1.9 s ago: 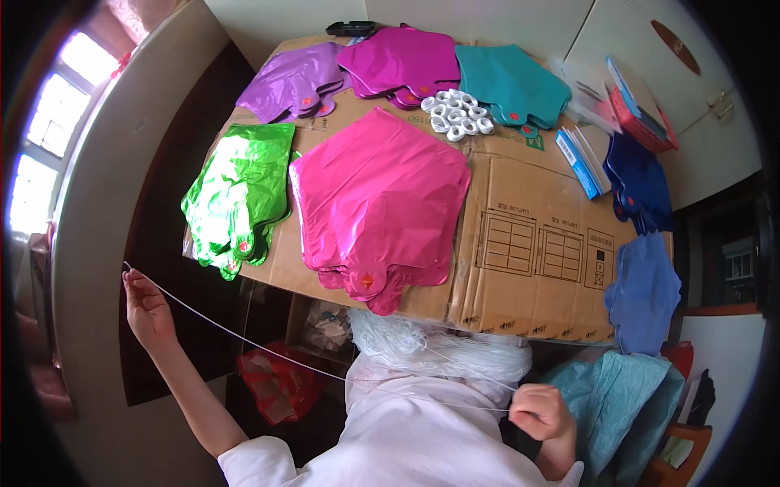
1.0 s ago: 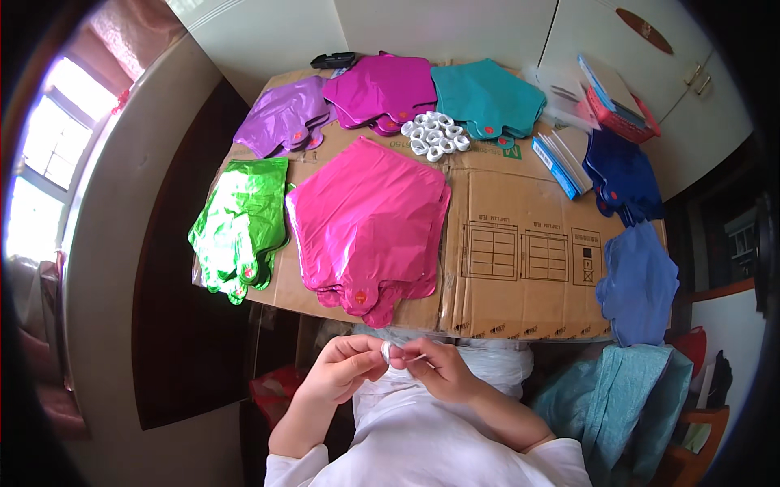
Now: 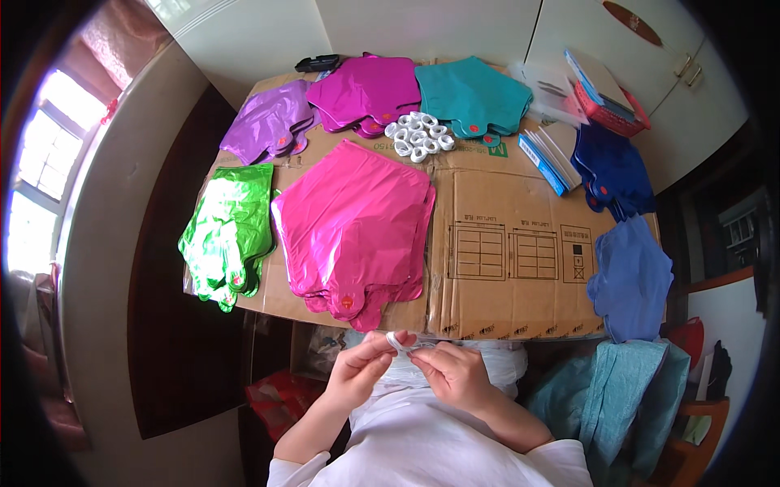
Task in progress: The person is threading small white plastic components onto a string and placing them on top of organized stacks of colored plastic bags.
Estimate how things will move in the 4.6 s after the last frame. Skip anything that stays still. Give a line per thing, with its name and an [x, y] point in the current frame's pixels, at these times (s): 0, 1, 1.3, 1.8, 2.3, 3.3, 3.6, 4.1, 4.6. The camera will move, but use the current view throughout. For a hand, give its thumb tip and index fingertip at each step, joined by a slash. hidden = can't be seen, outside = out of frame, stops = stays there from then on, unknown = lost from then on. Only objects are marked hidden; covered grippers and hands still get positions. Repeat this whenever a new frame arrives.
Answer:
white ribbon coil: [394, 341] [384, 341] [398, 368] [395, 407] [402, 405] [426, 391] [426, 396] [427, 399] [423, 357]
left hand: [390, 357]/[403, 335] [387, 348]/[397, 342] [399, 378]/[409, 373] [386, 415]/[400, 410] [388, 411]/[397, 410] [414, 392]/[431, 395] [421, 403]/[430, 400] [416, 394]/[429, 393] [415, 368]/[430, 358]
right hand: [416, 361]/[415, 356] [405, 362]/[401, 360] [412, 363]/[411, 359] [412, 385]/[411, 380] [426, 380]/[425, 374] [452, 366]/[450, 361] [454, 366]/[450, 361] [451, 371]/[451, 365] [430, 372]/[430, 365]

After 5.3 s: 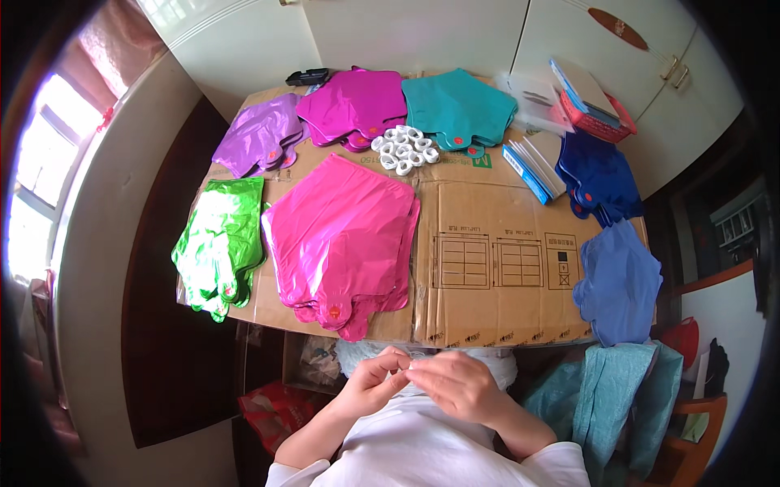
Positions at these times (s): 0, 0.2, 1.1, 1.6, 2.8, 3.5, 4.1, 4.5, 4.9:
white ribbon coil: [408, 368] [413, 376] [408, 390] [370, 189] [378, 160] stops
bundle of white ribbon strands: [427, 354] [427, 354] [427, 354] [427, 354] [427, 354] [414, 377] [402, 369] stops
left hand: [410, 377]/[417, 372] [413, 385]/[417, 380] [408, 397]/[403, 373] [334, 350]/[320, 351] [377, 374]/[378, 372] [381, 385]/[383, 363] [372, 380]/[374, 363] [375, 376]/[375, 354] [386, 376]/[384, 359]
right hand: [421, 383]/[411, 377] [422, 383]/[418, 369] [417, 388]/[419, 378] [382, 194]/[387, 189] [431, 394]/[427, 386] [456, 385]/[456, 382] [418, 373]/[425, 349] [424, 373]/[426, 362] [408, 361]/[412, 357]

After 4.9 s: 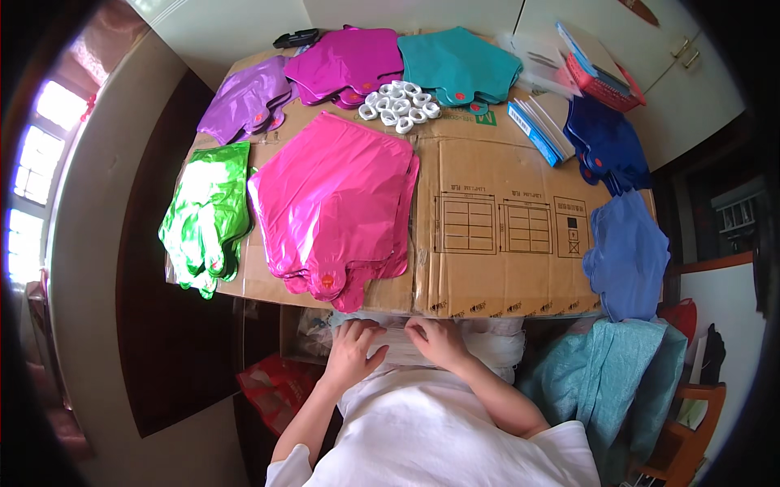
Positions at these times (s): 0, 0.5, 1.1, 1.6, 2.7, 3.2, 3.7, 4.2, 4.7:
white ribbon coil: hidden [374, 357] [324, 398] outside [445, 38] [453, 70] [426, 88] [353, 27] [397, 156]
bundle of white ribbon strands: [402, 343] [422, 339] stops
left hand: [385, 348]/[382, 330] [298, 324]/[310, 339] [149, 382]/[200, 422] unknown
right hand: [408, 331]/[412, 327] [449, 377]/[452, 363] [465, 363]/[463, 363] unknown

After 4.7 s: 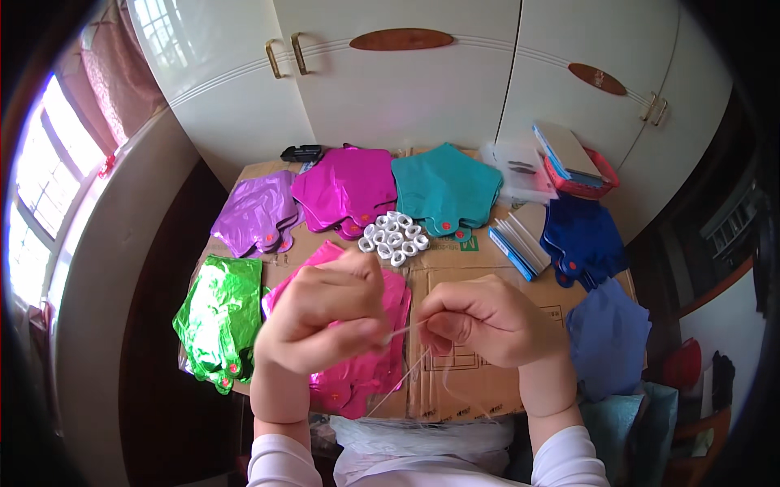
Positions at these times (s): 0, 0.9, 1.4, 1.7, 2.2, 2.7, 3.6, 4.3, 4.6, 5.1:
white ribbon coil: [388, 337] [340, 468] [351, 477] [295, 482] [183, 474] outside [126, 406] [384, 466] [391, 476] [397, 459]
bundle of white ribbon strands: [422, 437] [422, 437] [422, 437] [422, 437] [398, 431] [419, 433] stops
left hand: [383, 335]/[383, 332] [335, 472]/[341, 473] [347, 475]/[347, 474] [278, 480]/outside [170, 472]/[182, 481] outside [103, 394]/[108, 390] [381, 469]/[377, 462] [384, 482]/[391, 482] [395, 474]/[402, 467]
right hand: [427, 323]/[419, 333] [361, 475]/[362, 472] [359, 484]/[362, 481] [350, 472]/[342, 459] [329, 437]/[326, 425] [302, 467]/[281, 452] [551, 456]/[553, 457] outside/[403, 486] [421, 438]/[425, 438] [403, 469]/[405, 467]

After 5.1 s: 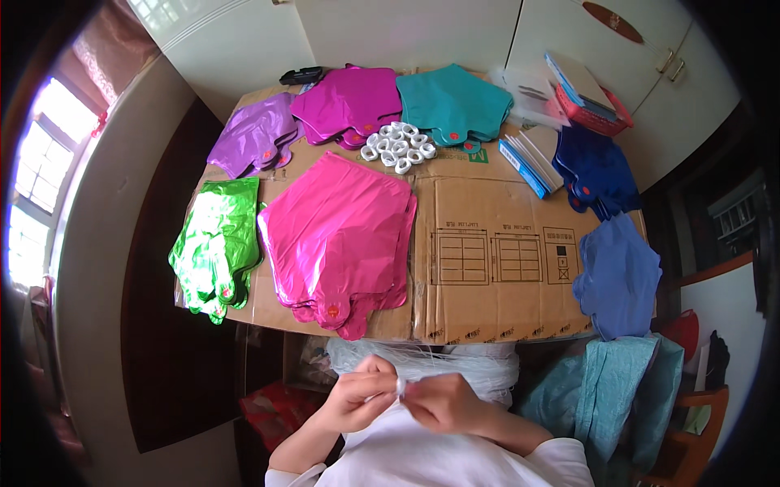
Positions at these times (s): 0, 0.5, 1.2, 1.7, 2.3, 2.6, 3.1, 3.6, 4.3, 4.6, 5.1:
white ribbon coil: [401, 387] [394, 411] [405, 393] [404, 375] [404, 387] [400, 367] [401, 383] [415, 413] [423, 361] [422, 373] [415, 357]
left hand: [400, 405]/[407, 397] [391, 423]/[403, 418] [396, 398]/[399, 393] [400, 402]/[403, 395] [396, 399]/[406, 395] [397, 380]/[404, 368] [402, 393]/[409, 387] [411, 420]/[422, 419] [414, 375]/[429, 360] [423, 384]/[426, 374] [410, 364]/[421, 364]
right hand: [407, 400]/[410, 398] [419, 395]/[417, 399] [420, 409]/[422, 408] [418, 428]/[420, 429] [428, 422]/[432, 422] [425, 426]/[424, 426] [427, 397]/[426, 400] [437, 392]/[437, 387] [428, 378]/[435, 375] [425, 373]/[432, 364] [429, 366]/[423, 351]

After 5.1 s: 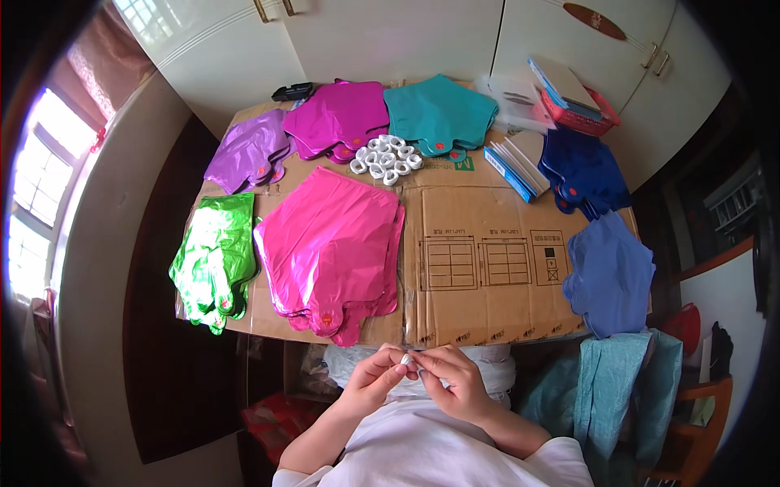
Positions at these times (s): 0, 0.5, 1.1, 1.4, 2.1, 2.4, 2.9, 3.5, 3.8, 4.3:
white ribbon coil: [407, 362] [408, 378] [409, 386] [408, 384] [372, 318] [370, 185] [373, 174] stops
left hand: [402, 368]/[412, 369] [402, 385]/[412, 388] [407, 394]/[411, 393] [406, 392]/[407, 391] [358, 324]/[333, 301] [312, 329]/[302, 324] [310, 339]/[303, 333] [365, 377]/[364, 368] [391, 373]/[391, 366] [407, 376]/[405, 372]
right hand: [421, 370]/[414, 355] [419, 384]/[415, 370] [413, 398]/[416, 382] [412, 391]/[417, 379] [383, 314]/[382, 310] [372, 182]/[373, 182] [374, 162]/[375, 161] [430, 395]/[421, 389] [426, 369]/[427, 364] [433, 387]/[438, 381]

